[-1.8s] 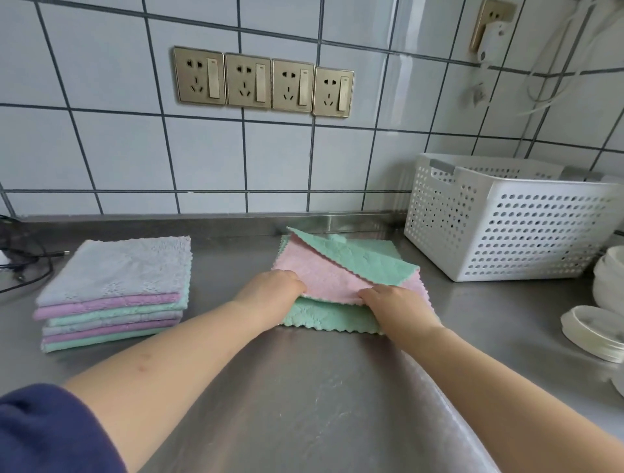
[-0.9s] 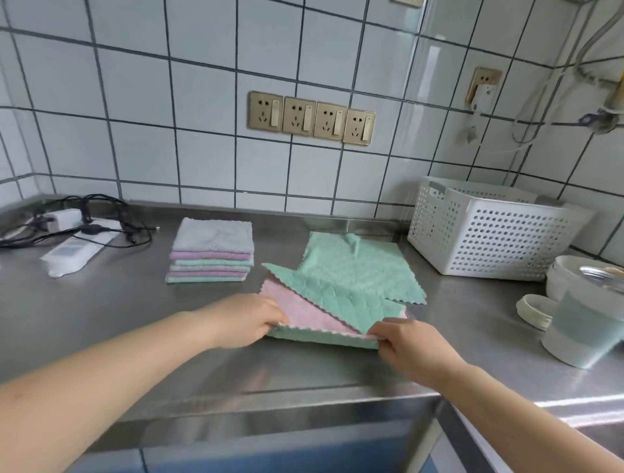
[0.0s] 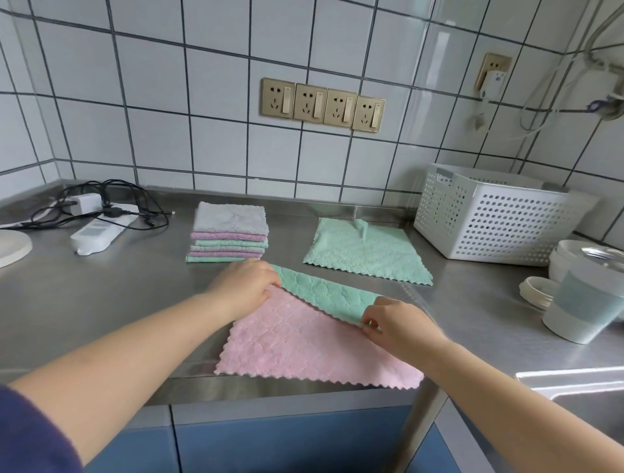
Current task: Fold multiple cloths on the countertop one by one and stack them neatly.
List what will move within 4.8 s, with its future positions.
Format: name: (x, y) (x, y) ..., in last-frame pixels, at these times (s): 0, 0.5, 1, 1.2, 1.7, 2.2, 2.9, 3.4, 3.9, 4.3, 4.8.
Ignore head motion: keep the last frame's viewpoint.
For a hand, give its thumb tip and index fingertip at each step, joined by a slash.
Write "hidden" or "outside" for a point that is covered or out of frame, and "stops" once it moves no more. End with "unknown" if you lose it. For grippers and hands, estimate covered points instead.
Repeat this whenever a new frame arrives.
green and pink cloth: (317, 332) (322, 319) (320, 318) (325, 313) (324, 306) (325, 304) (325, 286) (327, 288) (319, 287) (331, 285) (331, 296)
left hand: (271, 287)/(282, 280) (277, 246)/(279, 247) (288, 292)/(297, 285) (297, 348)/(306, 331) (274, 337)/(289, 334) (255, 287)/(262, 282) (270, 244)/(277, 233) (273, 255)/(279, 238) (308, 282)/(298, 262) (315, 291)/(317, 280) (329, 326)/(321, 312)
right hand: (362, 320)/(362, 320) (381, 257)/(379, 256) (356, 308)/(347, 298) (330, 360)/(326, 344) (366, 352)/(348, 342) (403, 305)/(414, 318) (386, 270)/(395, 279) (383, 262)/(389, 252) (321, 285)/(328, 268) (345, 297)/(345, 284) (335, 320)/(338, 323)

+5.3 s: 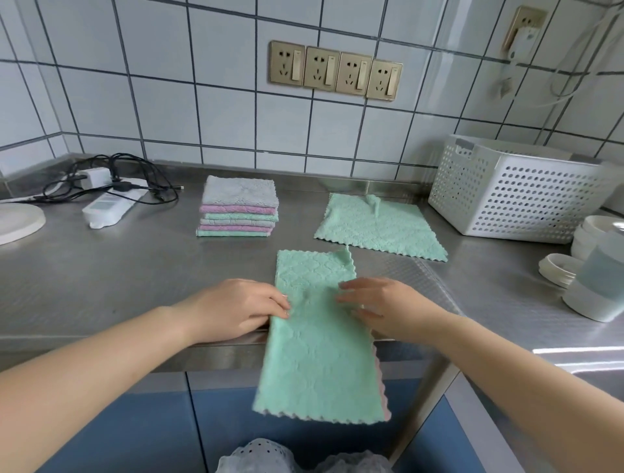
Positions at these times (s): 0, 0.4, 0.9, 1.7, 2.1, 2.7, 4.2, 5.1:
green and pink cloth: (320, 330) (319, 335) (321, 269) (321, 274) (316, 277) (312, 276) (237, 171) (239, 197)
left hand: (267, 313)/(287, 318) (262, 336)/(307, 321) (305, 269)/(292, 265) (294, 266)/(295, 253) (309, 267)/(312, 252) (304, 262)/(297, 237) (223, 171)/(218, 159) (239, 186)/(237, 181)
right hand: (356, 310)/(334, 299) (362, 363)/(339, 330) (355, 262)/(364, 287) (354, 261)/(364, 271) (317, 271)/(307, 247) (318, 271)/(326, 251) (269, 173)/(264, 168) (244, 186)/(246, 183)

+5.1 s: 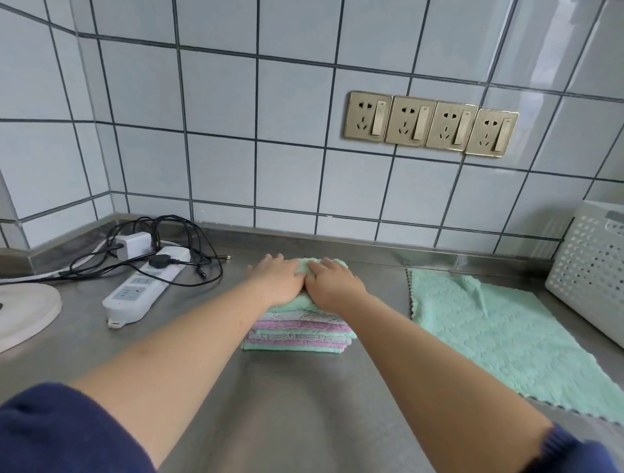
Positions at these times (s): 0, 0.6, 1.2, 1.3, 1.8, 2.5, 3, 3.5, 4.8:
green and pink cloth: (303, 293) (314, 280) stops
green and pink cloth: (497, 335) (497, 335) (494, 326) (499, 331) (501, 326) (506, 250) (536, 398) outside (475, 457)
left hand: (301, 269)/(296, 258) (296, 258)/(291, 272) (447, 365)/(437, 356) (442, 356)/(430, 355) (445, 337)/(445, 343) (447, 216)/(462, 209) (447, 406)/(461, 418) outside (510, 454)/(536, 442)
right hand: (308, 271)/(307, 262) (343, 267)/(348, 253) (528, 391)/(517, 381) (536, 390)/(526, 384) (536, 367)/(540, 368) outside/(614, 229) outside outside (506, 453)/(484, 430)

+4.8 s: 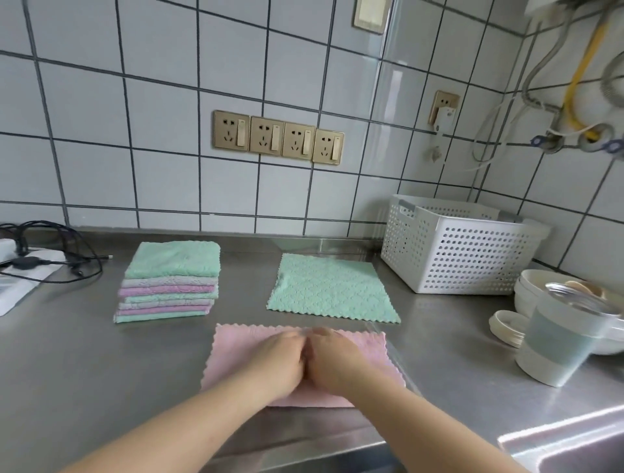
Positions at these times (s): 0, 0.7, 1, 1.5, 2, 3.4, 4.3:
green and pink cloth: (304, 366) (309, 367) (295, 364) (298, 371) (300, 409) (311, 365) (313, 365)
left hand: (303, 345)/(325, 338) (269, 352)/(265, 330) (330, 442)/(318, 428) (267, 431)/(275, 420) (241, 400)/(242, 411) (287, 362)/(280, 334) (297, 354)/(283, 312)
right hand: (307, 349)/(303, 343) (340, 361)/(357, 339) (322, 345)/(311, 340) (315, 340)/(307, 342) (330, 386)/(337, 381) (342, 339)/(343, 356) (328, 335)/(339, 306)

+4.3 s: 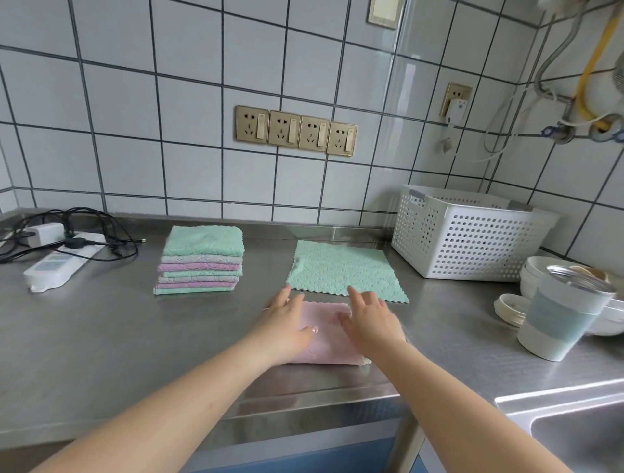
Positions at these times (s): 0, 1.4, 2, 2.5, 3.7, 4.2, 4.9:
green and pink cloth: (328, 334) (316, 329) (246, 242) (210, 225) (208, 246) (203, 235) (203, 235)
left hand: (314, 321)/(301, 287) (297, 325)/(302, 299) (224, 237)/(226, 218) (191, 223)/(187, 211) (203, 237)/(188, 228) (259, 231)/(256, 232) (315, 277)/(311, 282)
right hand: (342, 308)/(351, 285) (316, 327)/(326, 303) (269, 242)/(273, 229) (229, 220)/(237, 211) (212, 237)/(226, 230) (269, 225)/(274, 217) (336, 282)/(337, 284)

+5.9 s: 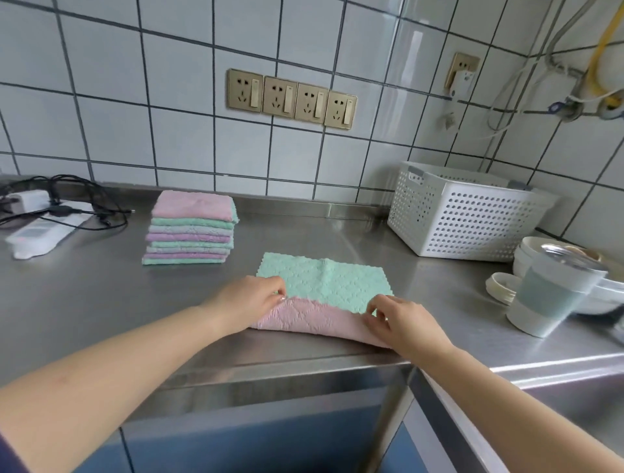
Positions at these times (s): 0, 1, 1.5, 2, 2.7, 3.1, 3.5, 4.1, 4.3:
green and pink cloth: (324, 297) (322, 309) (320, 298) (317, 303) (314, 304) (311, 303) (306, 301) (312, 315) (310, 328)
left hand: (281, 291)/(282, 291) (249, 286)/(251, 271) (256, 277)/(260, 259) (253, 273)/(251, 245) (294, 293)/(282, 270) (277, 290)/(262, 266) (329, 332)/(330, 329) (272, 340)/(282, 337) (259, 321)/(266, 330)
right hand: (365, 310)/(369, 309) (398, 292)/(390, 295) (384, 268)/(378, 267) (380, 266)/(383, 258) (320, 297)/(331, 278) (347, 297)/(361, 280) (328, 283)/(316, 279) (330, 284)/(329, 287) (331, 300)/(338, 301)

